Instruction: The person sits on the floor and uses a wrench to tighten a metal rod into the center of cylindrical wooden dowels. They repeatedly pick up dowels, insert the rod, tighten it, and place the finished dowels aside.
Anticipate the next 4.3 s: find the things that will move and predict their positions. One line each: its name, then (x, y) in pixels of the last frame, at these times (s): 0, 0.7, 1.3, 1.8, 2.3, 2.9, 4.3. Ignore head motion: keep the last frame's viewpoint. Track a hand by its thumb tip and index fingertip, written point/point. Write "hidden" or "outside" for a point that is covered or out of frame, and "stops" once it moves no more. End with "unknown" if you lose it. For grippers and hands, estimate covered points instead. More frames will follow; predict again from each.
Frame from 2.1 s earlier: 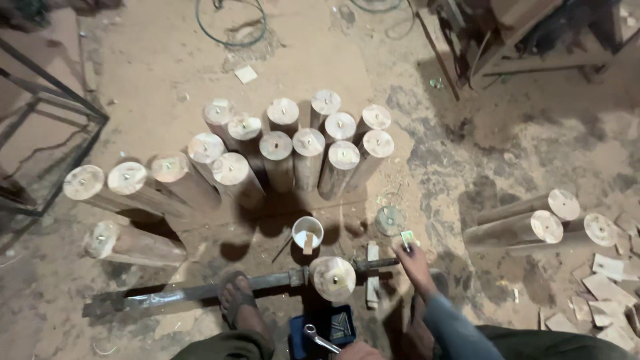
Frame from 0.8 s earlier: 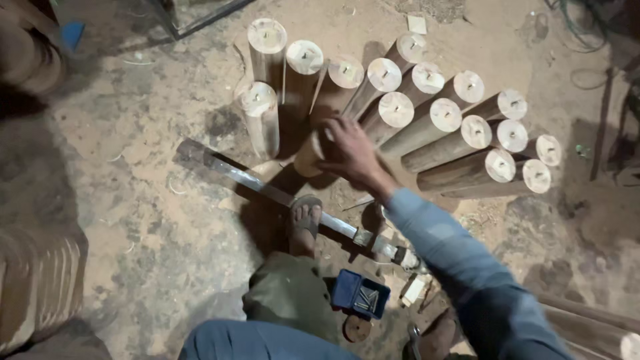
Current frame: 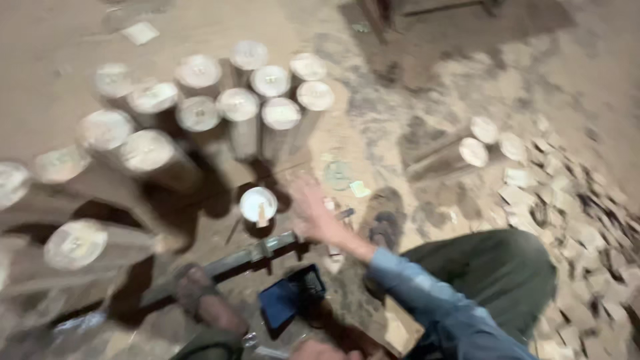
cylindrical wooden dowel: (449, 163) (466, 167) (455, 191) (330, 257) (299, 223) (298, 243) (297, 251)
metal wrenches: (268, 350) hidden hidden (198, 234) (216, 222) (259, 207) (261, 216)
long metal bar clamp with screw handle: (205, 275) (205, 275) (205, 275) (205, 275) (205, 275) (205, 275) (203, 289)
right hand: (293, 224)/(295, 186) (463, 161)/(501, 164) (468, 208)/(506, 183) (333, 254)/(342, 214) (300, 237)/(308, 193) (303, 263)/(307, 217) (371, 234)/(372, 234)

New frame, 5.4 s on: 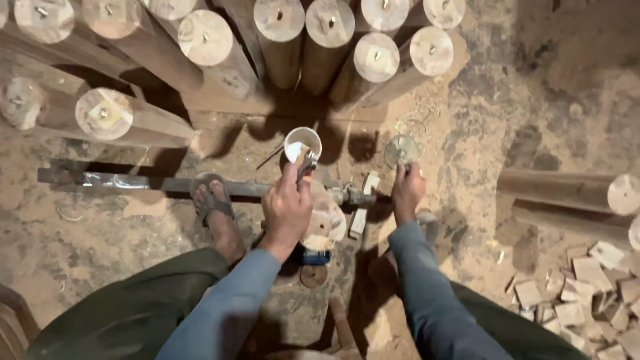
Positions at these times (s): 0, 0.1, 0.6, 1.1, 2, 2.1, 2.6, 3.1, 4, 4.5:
cylindrical wooden dowel: (323, 218) (324, 220) (326, 217) (323, 224) (329, 240) (322, 224) (324, 213) stops
metal wrenches: (304, 168) (305, 168) (307, 167) (307, 174) (320, 192) (315, 171) (211, 283) (256, 268) (333, 324) (333, 323)
long metal bar clamp with screw handle: (220, 187) (224, 191) (223, 193) (221, 198) (239, 207) (225, 198) (228, 188) stops
short threaded metal rod: hidden hidden hidden hidden hidden hidden hidden hidden (391, 329) (381, 316)
left hand: (308, 179)/(304, 168) (307, 179)/(304, 169) (309, 179)/(303, 165) (308, 183)/(305, 172) (319, 191)/(313, 174) (320, 182)/(312, 168) (190, 244)/(203, 249) (239, 249)/(258, 237) (339, 295)/(351, 293) (350, 299)/(352, 295)
right hand: (400, 169)/(405, 173) (391, 157)/(398, 159) (393, 230)/(398, 222) (407, 223)/(406, 225) (401, 155)/(407, 155) (402, 167)/(404, 166) (309, 251)/(309, 245) (294, 258)/(294, 250) (390, 336)/(399, 317) (390, 324)/(389, 311)

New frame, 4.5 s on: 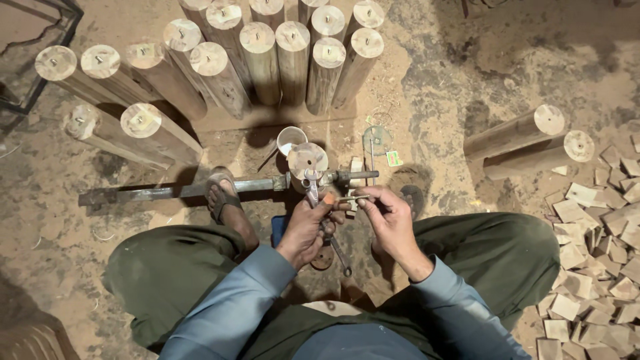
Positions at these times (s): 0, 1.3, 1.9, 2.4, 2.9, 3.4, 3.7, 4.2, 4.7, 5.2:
metal wrenches: (324, 222) (322, 222) (320, 224) (323, 220) (323, 215) (322, 208) (316, 202) (314, 202) (321, 213) (323, 212)
short threaded metal rod: (354, 198) (341, 204) (342, 203) (344, 201) (347, 204) (340, 202) (338, 203) (335, 205) (331, 206) (335, 202)
left hand: (331, 196)/(334, 199) (328, 193)/(329, 199) (329, 193)/(328, 200) (331, 194)/(329, 198) (335, 198)/(332, 198) (329, 192)/(332, 195) (317, 186)/(324, 190) (316, 185)/(320, 190) (322, 192)/(325, 184) (323, 194)/(326, 189)
right hand: (362, 202)/(359, 192) (359, 214)/(350, 204) (357, 207)/(352, 198) (356, 205)/(355, 198) (359, 201)/(359, 208) (348, 206)/(346, 201) (318, 244)/(313, 234) (322, 237)/(320, 233) (340, 215)/(338, 204) (340, 208)/(338, 197)

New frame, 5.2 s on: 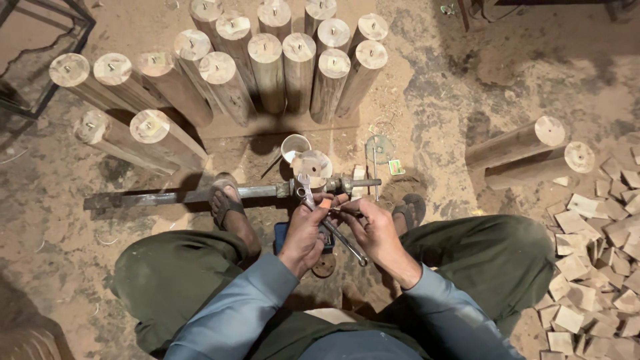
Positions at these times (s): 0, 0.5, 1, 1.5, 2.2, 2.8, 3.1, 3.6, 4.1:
short threaded metal rod: (338, 210) (335, 209) (337, 210) (340, 211) (340, 213) (355, 209) (351, 212) (356, 214) (359, 213)
left hand: (326, 201)/(329, 197) (326, 200)/(330, 195) (329, 201)/(331, 196) (332, 202)/(333, 198) (330, 203)/(331, 200) (349, 214)/(345, 210) (354, 220)/(350, 207) (352, 217)/(350, 206) (353, 220)/(343, 211)
right hand: (343, 216)/(342, 205) (346, 221)/(340, 207) (351, 221)/(344, 205) (349, 218)/(348, 213) (345, 221)/(350, 215) (359, 209)/(360, 225) (363, 207)/(362, 226) (367, 207)/(356, 219) (366, 215)/(362, 218)

